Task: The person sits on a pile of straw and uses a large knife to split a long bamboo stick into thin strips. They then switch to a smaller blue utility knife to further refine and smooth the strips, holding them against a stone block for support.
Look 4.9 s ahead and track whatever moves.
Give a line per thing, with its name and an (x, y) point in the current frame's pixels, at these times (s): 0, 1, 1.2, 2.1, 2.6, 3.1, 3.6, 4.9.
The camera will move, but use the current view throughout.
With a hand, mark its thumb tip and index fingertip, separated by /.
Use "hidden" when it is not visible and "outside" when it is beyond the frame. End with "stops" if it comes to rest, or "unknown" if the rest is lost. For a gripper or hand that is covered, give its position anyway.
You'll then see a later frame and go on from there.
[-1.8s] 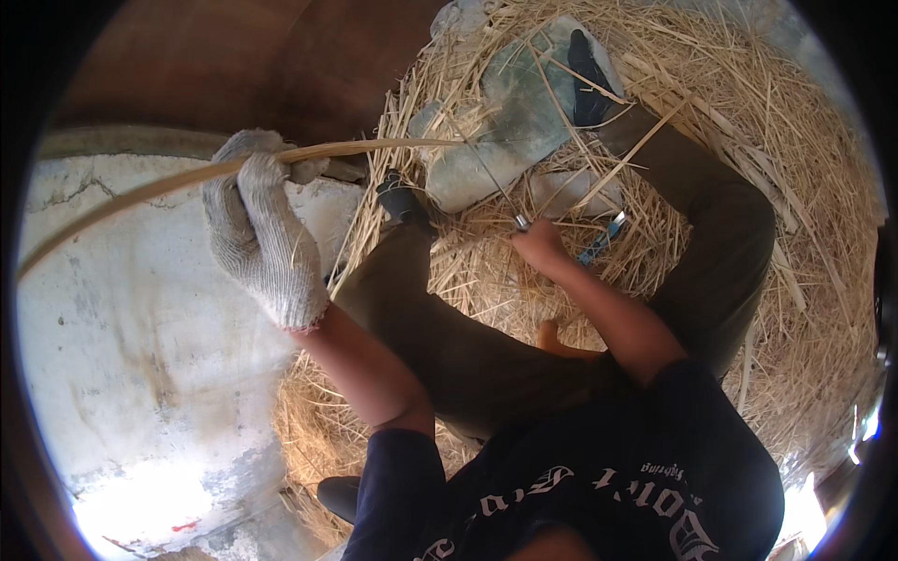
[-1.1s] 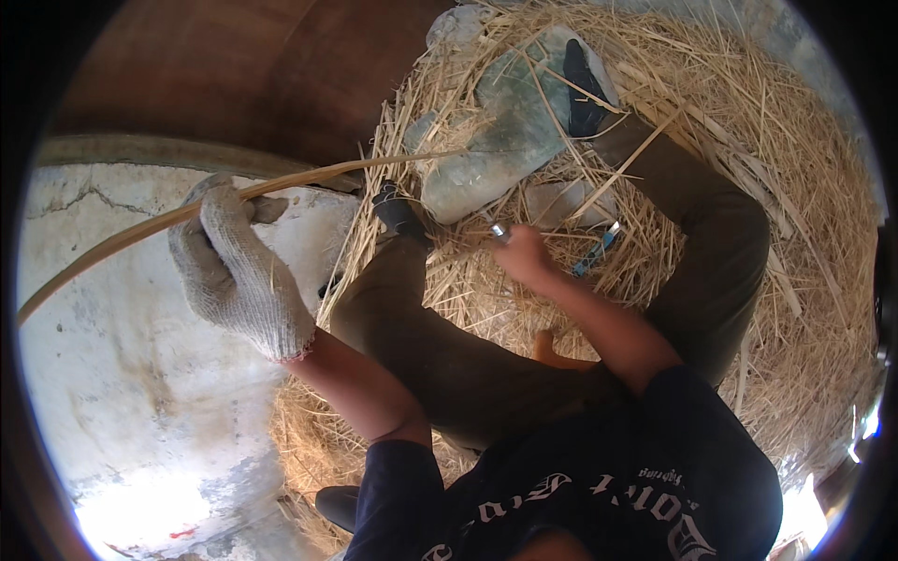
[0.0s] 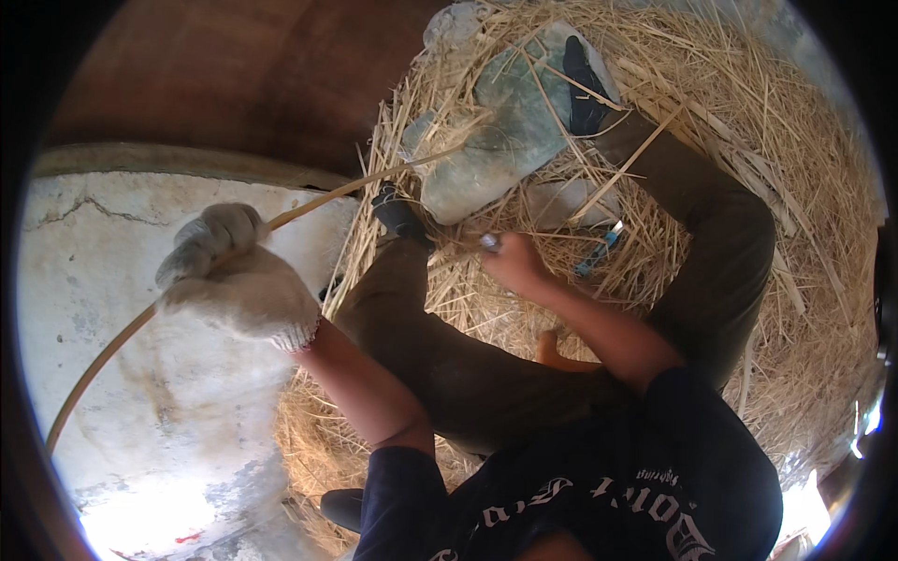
long thin bamboo strip: (260, 230) (280, 234) (290, 211) (315, 224) (285, 229) (244, 228) (264, 209) (279, 204)
large steel machete: (456, 224) (502, 197) (402, 175) (429, 183) (490, 198) (415, 187) (409, 178) (392, 188)
left hand: (160, 303)/(213, 256) (157, 363)/(224, 301) (141, 350)/(222, 286) (163, 363)/(248, 314) (157, 350)/(228, 303) (153, 303)/(181, 260) (171, 263)/(183, 222) (172, 266)/(204, 234)
right hand: (486, 255)/(491, 255) (518, 249)/(524, 253) (467, 254)/(477, 257) (475, 254)/(483, 256) (504, 239)/(513, 242) (472, 250)/(480, 250) (465, 250)/(472, 255) (466, 251)/(473, 247)

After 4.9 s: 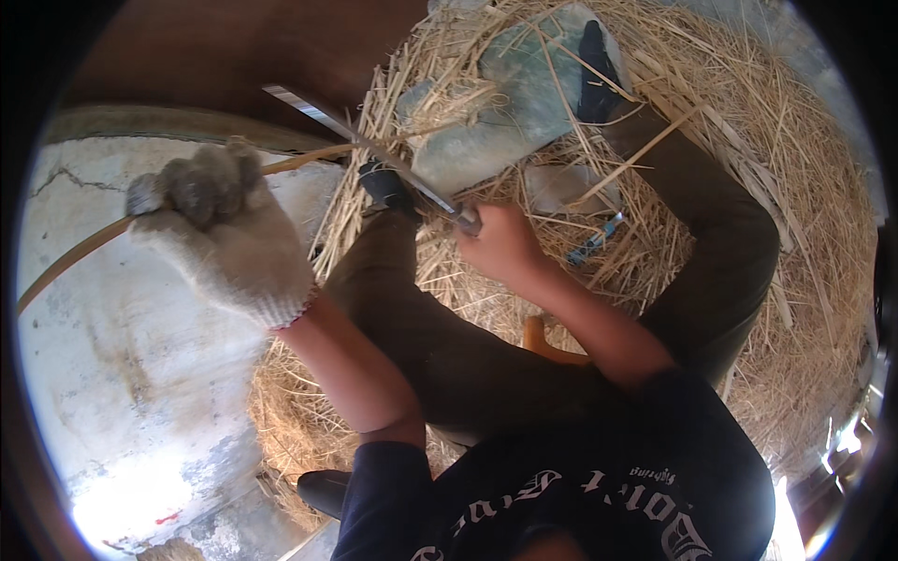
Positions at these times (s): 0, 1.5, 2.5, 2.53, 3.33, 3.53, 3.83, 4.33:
long thin bamboo strip: (264, 170) (246, 180) (203, 205) (200, 212) (184, 55) (186, 56) (268, 176) (497, 173)
large steel machete: (386, 157) (363, 183) (457, 154) (462, 164) (574, 8) outside outside outside
left hand: (131, 250)/(169, 207) (107, 283)/(167, 226) (134, 272)/(170, 226) (134, 268)/(172, 226) (369, 82)/(371, 85) (352, 66)/(358, 67) (319, 76)/(330, 49) (489, 186)/(527, 126)
right hand: (461, 230)/(468, 226) (454, 238)/(453, 226) (486, 209)/(495, 211) (483, 207)/(493, 210) (551, 134)/(571, 159) (576, 135)/(594, 158) (608, 115)/(611, 130) (634, 106)/(633, 120)

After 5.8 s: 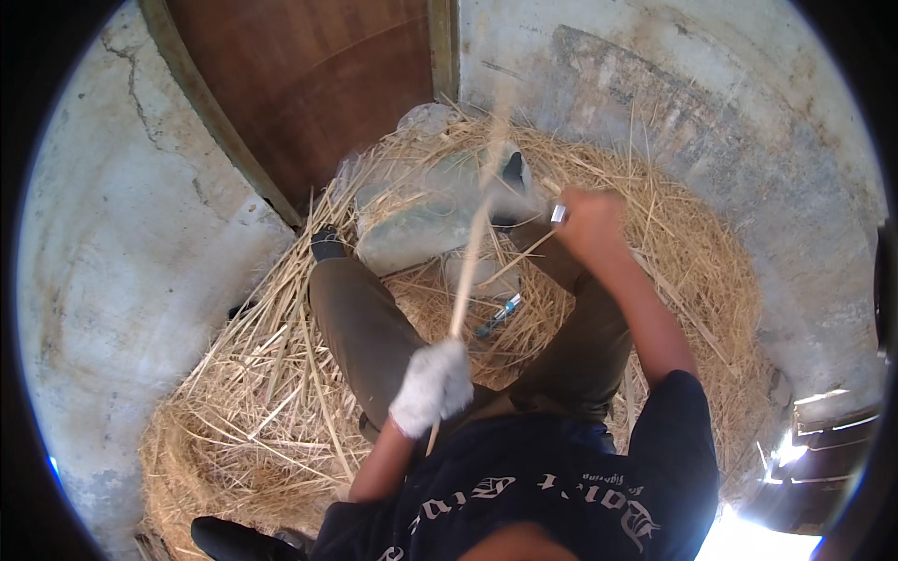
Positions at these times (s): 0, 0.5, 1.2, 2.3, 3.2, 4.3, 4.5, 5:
long thin bamboo strip: (470, 264) (501, 267) (537, 266) (529, 277) (543, 275) (577, 258) stops
large steel machete: (505, 201) (569, 163) (563, 233) (549, 206) (514, 314) (598, 214) (516, 301) (585, 191)
left hand: (461, 344)/(453, 379) (470, 369)/(457, 401) (489, 388)/(467, 414) (484, 381)/(473, 408) (492, 390)/(475, 418) (512, 381)/(511, 402) (500, 381)/(496, 408) (502, 378)/(487, 410)
right hand: (563, 203)/(570, 198) (607, 189)/(614, 192) (618, 225)/(623, 218) (593, 279)/(601, 278) (601, 289)/(612, 289) (626, 248)/(631, 251) (596, 279)/(599, 278) (635, 229)/(639, 229)

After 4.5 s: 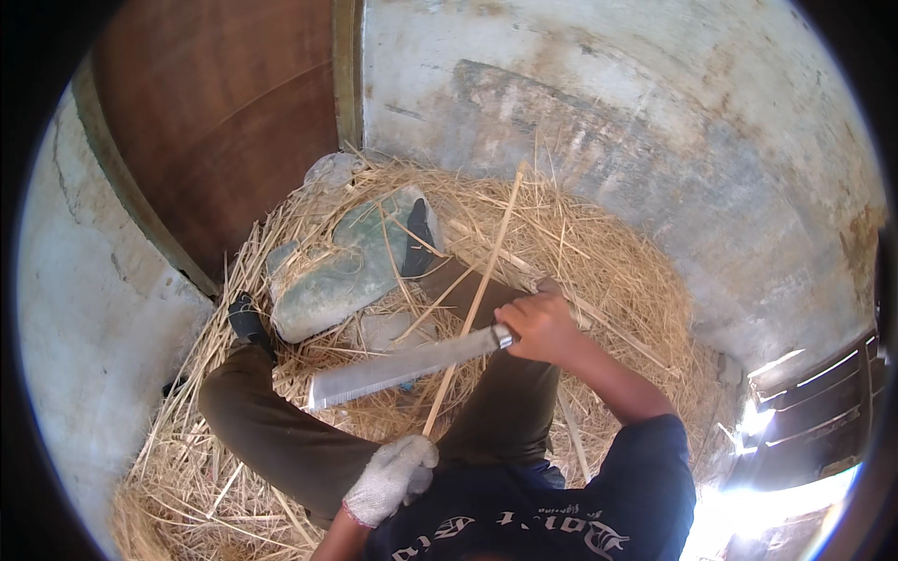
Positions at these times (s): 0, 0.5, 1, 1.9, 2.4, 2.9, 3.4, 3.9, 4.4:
long thin bamboo strip: (477, 302) (476, 306) (460, 304) (418, 318) (400, 325) (434, 317) (447, 332) (462, 327) (454, 321)
large steel machete: (428, 359) (487, 234) (432, 221) (410, 214) (341, 357) (551, 140) (442, 299) (550, 180) (419, 356)
left hand: (425, 443)/(427, 470) (427, 439)/(419, 471) (415, 446)/(410, 475) (389, 449)/(418, 451) (383, 384)/(388, 421) (403, 418)/(406, 451) (427, 426)/(423, 439) (434, 439)/(429, 464) (428, 430)/(424, 457)
right hand: (507, 324)/(510, 322) (543, 264)/(547, 263) (509, 263)/(515, 256) (428, 305)/(427, 292) (426, 375)/(441, 369) (551, 205)/(551, 216) (523, 280)/(527, 273) (555, 222)/(565, 226) (511, 326)/(521, 323)

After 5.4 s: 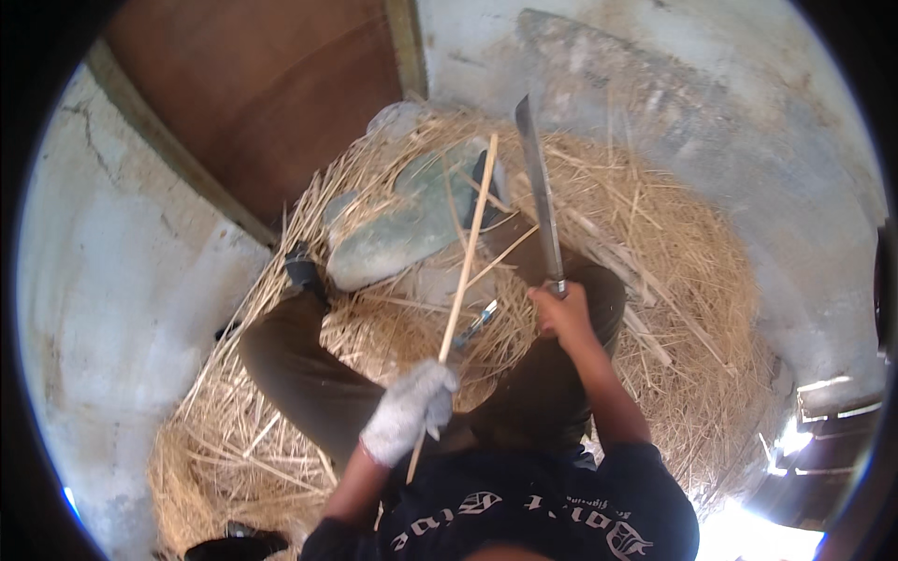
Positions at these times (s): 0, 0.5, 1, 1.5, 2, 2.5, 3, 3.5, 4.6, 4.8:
long thin bamboo strip: (457, 302) (352, 281) (320, 275) (338, 275) (339, 274) (346, 262) (330, 253) (343, 271) (403, 293) (407, 295)
large steel machete: (542, 203) (429, 229) (409, 243) stops
blue utility knife: (476, 325) (476, 325) (476, 325) (476, 325) (476, 325) (476, 325) (476, 325) (476, 325) (463, 321) (455, 310)
left hand: (438, 366)/(451, 385) (352, 259)/(361, 274) (315, 256)/(330, 267) (329, 239)/(342, 256) (334, 242)/(347, 257) (346, 238)/(357, 255) (321, 221)/(339, 239) (338, 247)/(354, 259) (412, 281)/(425, 290) (411, 286)/(421, 284)
right hand: (531, 289)/(539, 300) (444, 275)/(460, 270) (402, 289)/(404, 297) outside outside outside outside (530, 553)/outside (455, 348)/(458, 333) (437, 330)/(421, 327)

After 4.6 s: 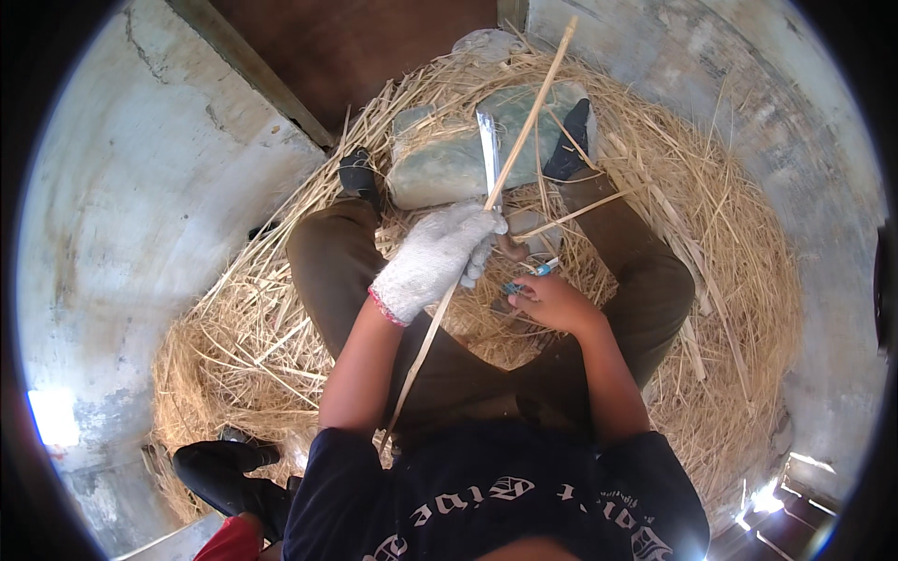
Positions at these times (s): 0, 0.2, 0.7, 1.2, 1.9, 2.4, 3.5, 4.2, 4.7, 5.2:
long thin bamboo strip: (477, 231) (481, 234) (505, 251) (443, 224) (445, 185) (452, 183) (567, 185) (553, 192) (594, 204) (561, 211)
blue utility knife: (530, 276) (539, 270) (539, 270) (538, 274) (547, 237) (698, 390) (590, 173) (591, 149) (659, 130) (634, 109)
left hand: (493, 221)/(502, 234) (489, 226)/(498, 225) (531, 252)/(528, 269) (450, 202)/(484, 210) (446, 154)/(482, 160) (452, 144)/(485, 150) (554, 221)/(557, 235) (550, 217)/(552, 233) (565, 264)/(568, 275) (555, 241)/(549, 251)
right hand: (509, 300)/(514, 283) (502, 279)/(482, 270) (563, 163)/(542, 178) (515, 269)/(516, 273) (553, 227)/(567, 231) (688, 374)/(712, 345) (583, 192)/(590, 183) (599, 129)/(618, 158) (656, 126)/(664, 159) (637, 131)/(644, 139)

